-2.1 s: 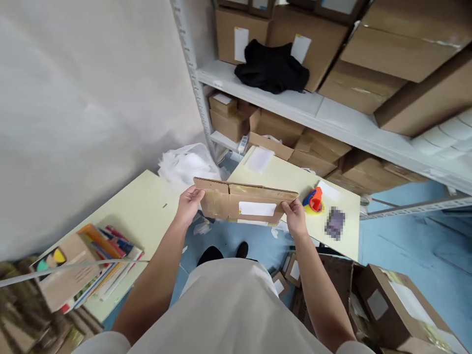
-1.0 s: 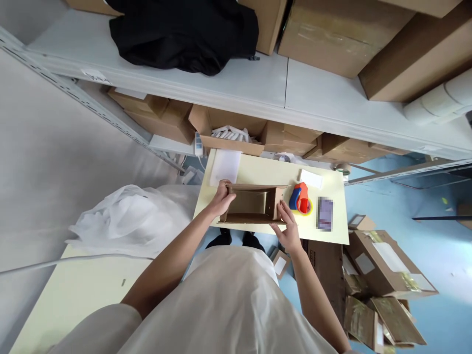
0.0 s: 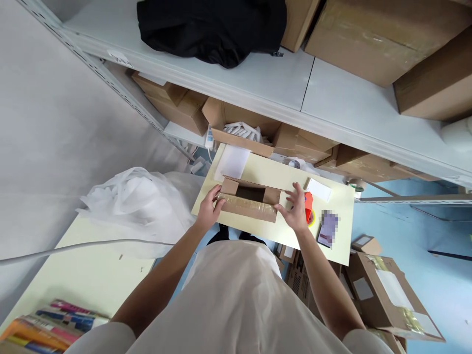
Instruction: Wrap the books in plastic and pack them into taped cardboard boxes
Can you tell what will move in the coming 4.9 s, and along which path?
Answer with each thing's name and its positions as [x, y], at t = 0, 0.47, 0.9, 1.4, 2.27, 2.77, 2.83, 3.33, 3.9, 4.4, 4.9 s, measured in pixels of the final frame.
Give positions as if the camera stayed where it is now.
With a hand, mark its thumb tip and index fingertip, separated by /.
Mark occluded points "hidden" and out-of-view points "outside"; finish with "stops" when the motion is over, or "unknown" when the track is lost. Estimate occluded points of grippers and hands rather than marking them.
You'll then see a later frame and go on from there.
small cardboard box with white labels: [249, 201] [252, 202] [254, 204] [260, 201] [257, 210] [258, 209] [256, 209] stops
orange and blue tape dispenser: [308, 208] [308, 208] [308, 208] [308, 208] [308, 208] [302, 205] [303, 203] [274, 205] [277, 207] [281, 210] [280, 210]
left hand: [224, 199]/[219, 186] [230, 200]/[231, 184] [242, 207]/[242, 185] [255, 216]/[257, 188] [246, 213]/[250, 198] [248, 217]/[251, 200] [247, 214]/[251, 201] [244, 209]/[251, 202] [258, 196]/[259, 201] [225, 190]/[225, 194] unknown
right hand: [274, 205]/[291, 185] [276, 211]/[278, 194] [275, 211]/[281, 196] [279, 209]/[283, 194] [279, 215]/[284, 202] [299, 211]/[300, 211] [306, 211]/[305, 212] [284, 198]/[292, 211] [288, 203]/[294, 214] stops

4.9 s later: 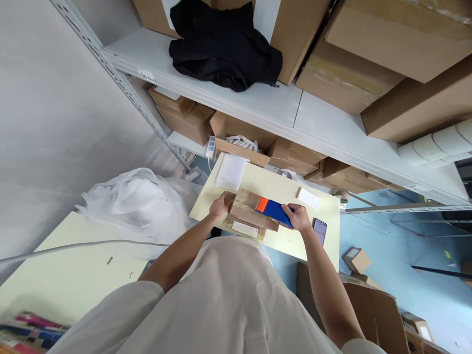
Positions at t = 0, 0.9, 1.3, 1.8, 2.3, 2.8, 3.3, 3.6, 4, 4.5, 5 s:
small cardboard box with white labels: [251, 212] [256, 209] [258, 209] [257, 208] [257, 208] [254, 210] [258, 214] [253, 215] [259, 218] [259, 214] [258, 213]
orange and blue tape dispenser: [275, 211] [296, 217] [297, 218] [299, 220] [304, 224] [288, 224] [297, 223] stops
right hand: [282, 205]/[289, 217] [301, 213]/[311, 225] [301, 215]/[308, 225] [302, 218]/[310, 227] [307, 221]/[313, 233] [287, 218]/[291, 225] [289, 232]/[290, 224] [268, 227]/[282, 211] unknown

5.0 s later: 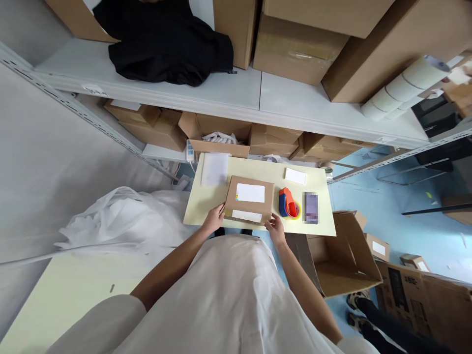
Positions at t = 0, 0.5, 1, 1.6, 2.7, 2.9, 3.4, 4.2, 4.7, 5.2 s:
small cardboard box with white labels: [249, 201] [254, 202] [251, 199] [256, 206] [257, 194] [256, 194] [255, 195] [252, 193] [250, 205] [250, 200]
books wrapped in white plastic: [215, 168] [215, 168] [215, 168] [215, 168] [215, 168] [215, 168] [215, 168] [186, 175] [244, 189] [256, 188]
left hand: [227, 213]/[229, 204] [224, 190]/[226, 191] [229, 198]/[230, 202] [250, 223]/[235, 194] [218, 190]/[221, 190] [204, 180]/[204, 181] [214, 180]/[206, 176] [179, 183]/[170, 176] [227, 178]/[230, 173] [242, 184]/[247, 179]
right hand: [267, 219]/[270, 211] [282, 195]/[284, 191] [275, 204]/[271, 202] [262, 211]/[263, 207] [265, 208]/[281, 192] [264, 209]/[281, 192] [262, 207]/[279, 192] [262, 207]/[280, 193] [263, 207]/[278, 192] [263, 205]/[287, 195]

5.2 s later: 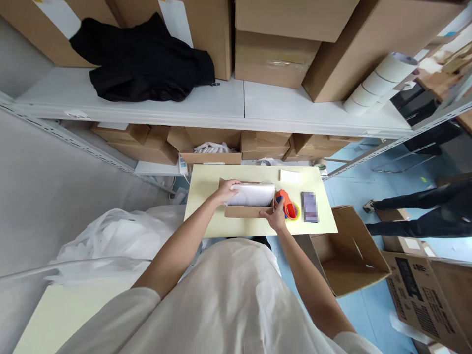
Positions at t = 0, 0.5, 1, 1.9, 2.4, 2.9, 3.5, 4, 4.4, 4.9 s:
orange and blue tape dispenser: [288, 206] [288, 206] [288, 206] [288, 206] [288, 206] [288, 206] [288, 206] [279, 197] [270, 188] [263, 193]
left hand: [237, 191]/[242, 186] [240, 198]/[246, 197] [236, 198]/[241, 196] [221, 197]/[221, 189] [235, 211]/[233, 199] [228, 204]/[228, 196] [236, 212]/[235, 193] [243, 213]/[242, 195] [242, 210]/[242, 197] [247, 185]/[249, 189]
right hand: [261, 210]/[284, 197] [261, 206]/[281, 193] [273, 190]/[267, 185] [278, 203]/[279, 193] [259, 202]/[261, 185] [270, 209]/[271, 200] [259, 210]/[264, 193] unknown

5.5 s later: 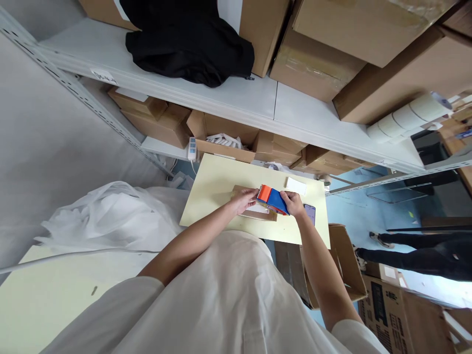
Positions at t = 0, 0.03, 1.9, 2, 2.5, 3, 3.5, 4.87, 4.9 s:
small cardboard box with white labels: [254, 206] [254, 206] hidden [253, 203] [255, 203] [246, 201] [245, 197] [242, 200] [242, 200]
orange and blue tape dispenser: [274, 200] [273, 200] [275, 205] [275, 203] [282, 206] [285, 206] [286, 203] [288, 212] [288, 212]
right hand: [280, 192]/[287, 203] [280, 192]/[287, 203] [279, 195]/[287, 208] [279, 195]/[288, 208] [286, 199]/[292, 210] [286, 199]/[291, 209] [285, 198]/[288, 208] [284, 223]/[285, 213] [283, 223]/[286, 212]

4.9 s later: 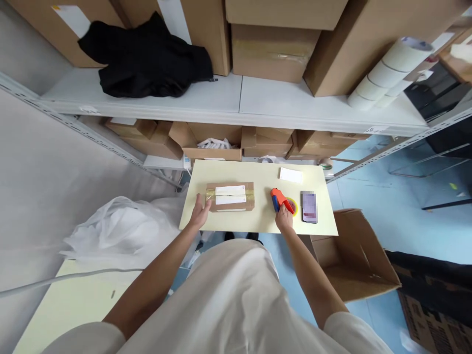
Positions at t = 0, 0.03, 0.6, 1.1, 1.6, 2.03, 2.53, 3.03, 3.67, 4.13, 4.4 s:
small cardboard box with white labels: [230, 197] [230, 197] [227, 197] [229, 201] [234, 189] [241, 181] [247, 180] [252, 179] [244, 188] stops
orange and blue tape dispenser: [282, 203] [282, 202] [282, 203] [282, 203] [282, 203] [284, 201] [274, 195] [282, 195] [277, 218] [259, 224] [253, 226]
left hand: [210, 199]/[199, 192] [209, 199]/[200, 192] [218, 210]/[209, 192] [214, 195]/[213, 192] [223, 198]/[219, 188] [243, 184]/[236, 171] [258, 180]/[254, 171] [280, 181]/[275, 185] [257, 182]/[257, 181] [257, 189]/[254, 188] [260, 190]/[258, 185]
right hand: [279, 214]/[281, 204] [278, 214]/[281, 202] [245, 210]/[252, 192] [254, 194]/[253, 196] [252, 191]/[252, 192] [271, 206]/[277, 200] [276, 202]/[277, 203] [289, 196]/[285, 204] [280, 212]/[273, 216] [263, 221]/[256, 222] [258, 223]/[251, 223]

